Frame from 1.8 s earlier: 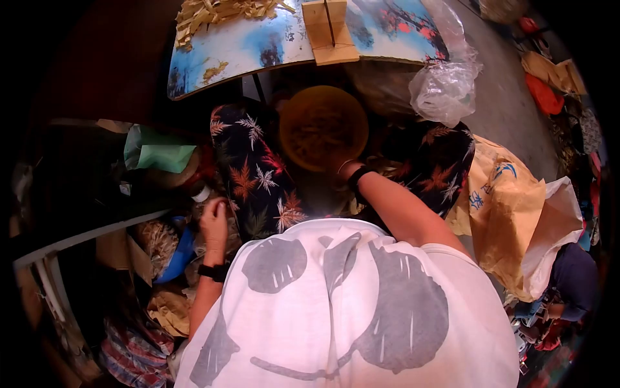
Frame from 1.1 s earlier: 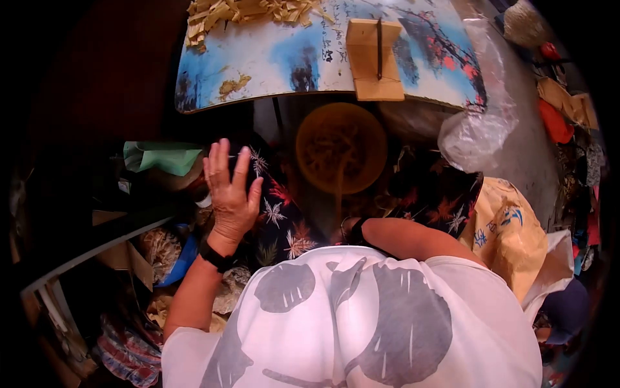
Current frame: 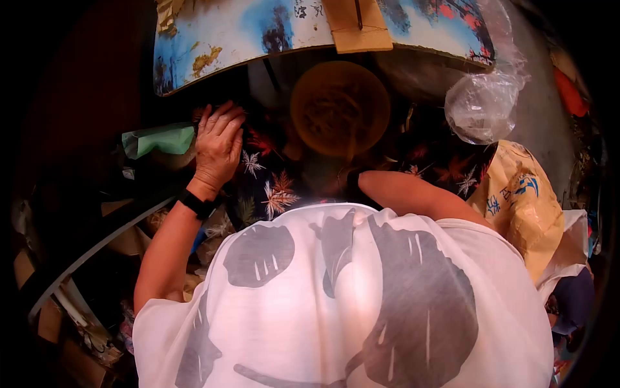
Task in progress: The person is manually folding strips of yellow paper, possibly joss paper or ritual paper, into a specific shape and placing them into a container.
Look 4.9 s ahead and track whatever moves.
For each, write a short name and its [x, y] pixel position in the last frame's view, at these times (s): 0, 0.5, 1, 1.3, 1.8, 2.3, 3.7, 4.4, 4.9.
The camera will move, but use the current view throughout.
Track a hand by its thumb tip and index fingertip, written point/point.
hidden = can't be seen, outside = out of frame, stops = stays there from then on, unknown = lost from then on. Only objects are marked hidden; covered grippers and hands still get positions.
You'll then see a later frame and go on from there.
yellow paper-like strip: hidden hidden hidden hidden [370, 98] [352, 132] [355, 122] [346, 115] [346, 115]
left hand: [239, 129]/[243, 116] [236, 111]/[245, 101] [242, 113]/[249, 102] [326, 159]/[341, 121] [310, 89]/[306, 84] [342, 123]/[351, 113] [333, 111]/[333, 112] [341, 134]/[348, 132] [325, 130]/[327, 140]
right hand: [317, 194]/[318, 195] [322, 196]/[322, 198] [335, 173]/[335, 171] [330, 153]/[326, 148] [409, 117]/[415, 116] [366, 159]/[370, 159] [372, 121]/[369, 128] [346, 103]/[342, 104] [350, 113]/[354, 112]

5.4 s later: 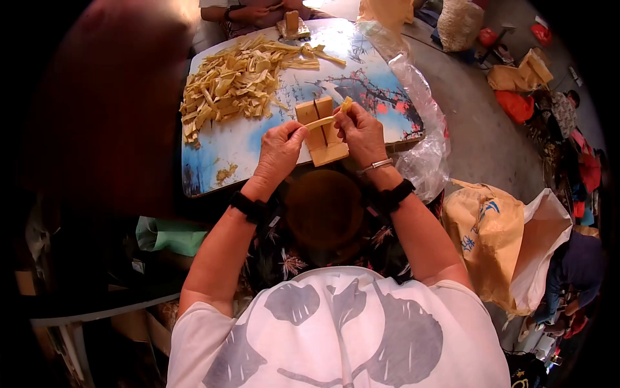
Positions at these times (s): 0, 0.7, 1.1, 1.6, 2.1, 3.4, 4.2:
yellow paper-like strip: [325, 120] [298, 155] [323, 200] [329, 222] [327, 209] [305, 197] [324, 189]
left hand: [305, 129]/[305, 135] [292, 165]/[297, 156] [305, 204]/[314, 208] [313, 224]/[326, 213] [320, 211]/[320, 209] [313, 202]/[317, 197] [319, 200]/[321, 204]
right hand: [337, 113]/[338, 117] [332, 176]/[334, 169] [326, 190]/[321, 191] [335, 213]/[332, 217] [325, 211]/[325, 205] [324, 210]/[329, 204] [328, 174]/[330, 178]

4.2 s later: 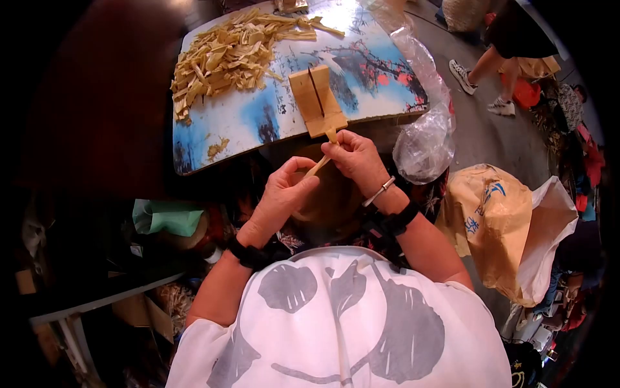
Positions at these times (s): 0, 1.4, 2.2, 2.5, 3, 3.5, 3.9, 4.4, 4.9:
yellow paper-like strip: [321, 162] [310, 196] [319, 184] [324, 177] [325, 180] [324, 179] [322, 181] [322, 174] [310, 169]
left hand: [315, 173]/[318, 178] [313, 176]/[321, 186] [309, 177]/[314, 168] [310, 182]/[313, 174] [314, 181]/[317, 172] [305, 178]/[313, 170] [310, 174]/[322, 161] [313, 175]/[313, 169] [305, 171]/[310, 163]
right hand: [325, 145]/[327, 150] [314, 191]/[313, 185] [321, 176]/[327, 176] [329, 171]/[328, 172] [322, 178]/[325, 174] [333, 171]/[327, 169] [324, 173]/[321, 171] [329, 171]/[320, 172] [326, 178]/[327, 183]

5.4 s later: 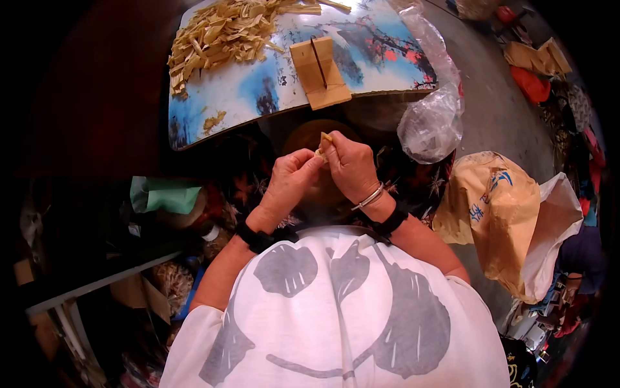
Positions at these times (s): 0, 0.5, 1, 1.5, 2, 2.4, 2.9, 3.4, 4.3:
yellow paper-like strip: [323, 147] [321, 155] [320, 57] [290, 77] [309, 157] [327, 166] [323, 150] [336, 152] [336, 145]
left hand: [322, 159]/[325, 165] [309, 164]/[311, 177] [305, 61]/[302, 68] [286, 78]/[297, 80] [302, 141]/[316, 152] [318, 169]/[329, 159] [322, 150]/[326, 143] [328, 146]/[326, 149] [336, 162]/[338, 151]
right hand: [325, 142]/[328, 142] [330, 145]/[331, 148] [335, 48]/[337, 51] [345, 81]/[343, 80] [310, 154]/[308, 145] [334, 152]/[331, 154] [327, 154]/[326, 153] [342, 154]/[339, 153] [341, 149]/[339, 142]

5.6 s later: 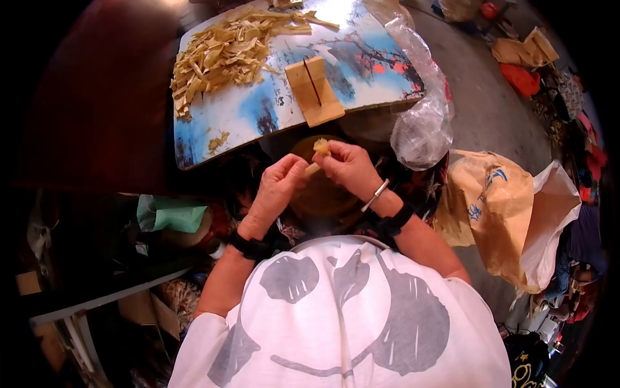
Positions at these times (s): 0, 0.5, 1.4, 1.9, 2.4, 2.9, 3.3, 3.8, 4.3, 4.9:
yellow paper-like strip: [314, 165] [314, 178] [307, 77] [308, 123] [322, 176] [322, 182] [325, 167] [313, 169] [311, 161] [300, 148]
left hand: [307, 170]/[310, 170] [314, 160]/[314, 155] [298, 80]/[298, 88] [306, 122]/[312, 119] [313, 169]/[321, 174] [311, 182]/[321, 172] [314, 164]/[319, 147] [306, 159]/[309, 149] [293, 156]/[291, 158] [304, 156]/[308, 147]
right hand: [318, 159]/[320, 164] [313, 172]/[310, 179] [322, 73]/[327, 74] [321, 128]/[326, 122] [307, 193]/[309, 187] [328, 164]/[323, 176] [323, 147]/[321, 155] [320, 170]/[311, 168] [325, 171]/[325, 161] [321, 164]/[325, 160]

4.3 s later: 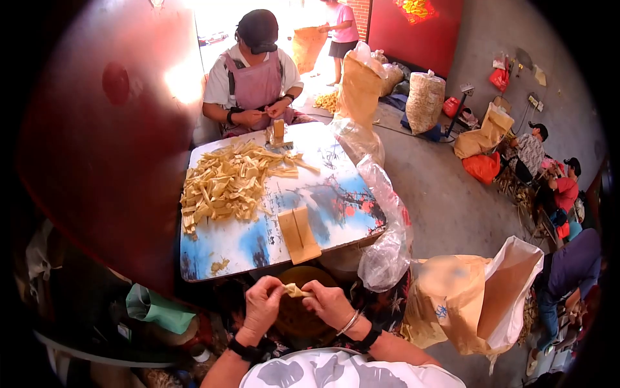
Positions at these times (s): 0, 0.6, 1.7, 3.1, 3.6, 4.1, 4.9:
yellow paper-like strip: [294, 291] [287, 280] [304, 289] [301, 275] [300, 293] [309, 301] [298, 293]
left hand: [282, 287]/[280, 288] [290, 287]/[293, 280] [298, 295]/[299, 300] [302, 279]/[302, 274] [302, 307]/[305, 304] [303, 302]/[306, 289] [294, 298]/[293, 298]
right hand: [306, 298]/[305, 291] [303, 293]/[305, 290] [306, 285]/[307, 285] [303, 273]/[302, 267] [301, 306]/[300, 300] [308, 291]/[305, 293] [300, 294]/[300, 294]

